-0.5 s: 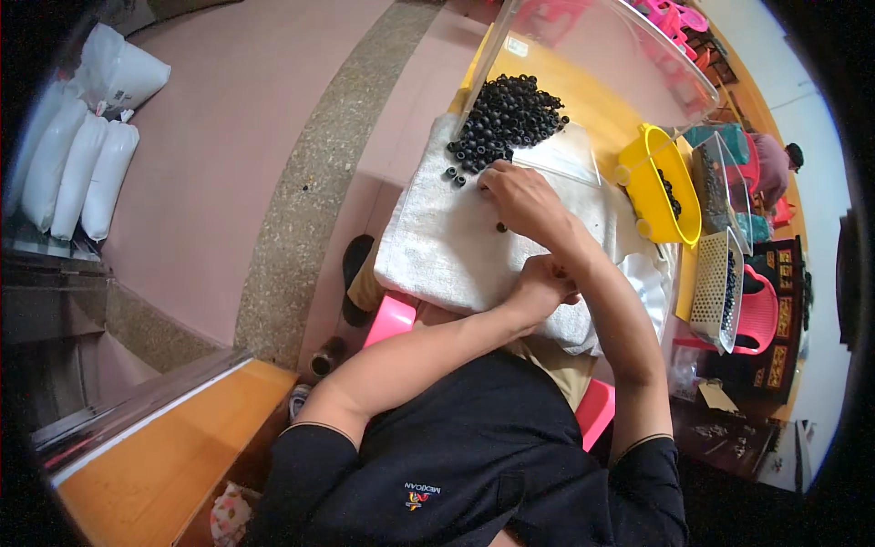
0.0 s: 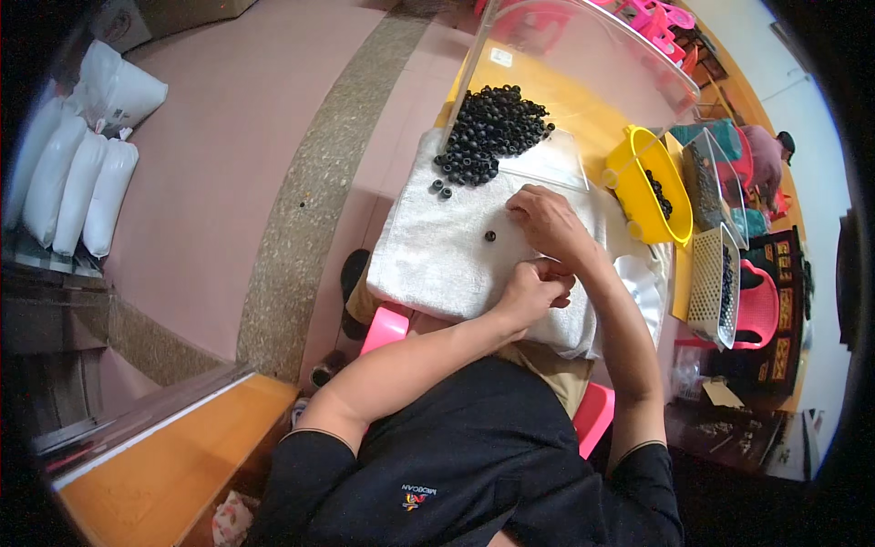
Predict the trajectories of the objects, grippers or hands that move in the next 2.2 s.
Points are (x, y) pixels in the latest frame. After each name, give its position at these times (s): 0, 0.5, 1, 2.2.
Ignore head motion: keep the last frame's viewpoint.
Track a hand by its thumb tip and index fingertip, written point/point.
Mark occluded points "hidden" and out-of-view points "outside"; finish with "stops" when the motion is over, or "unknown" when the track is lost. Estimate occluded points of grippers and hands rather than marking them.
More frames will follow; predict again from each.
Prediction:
left hand: (571, 281)/(574, 280) (567, 267)/(568, 263) (568, 274)/(570, 267) (567, 284)/(571, 280)
right hand: (521, 215)/(516, 209) (574, 258)/(567, 251) (573, 264)/(568, 259) (570, 273)/(571, 266)

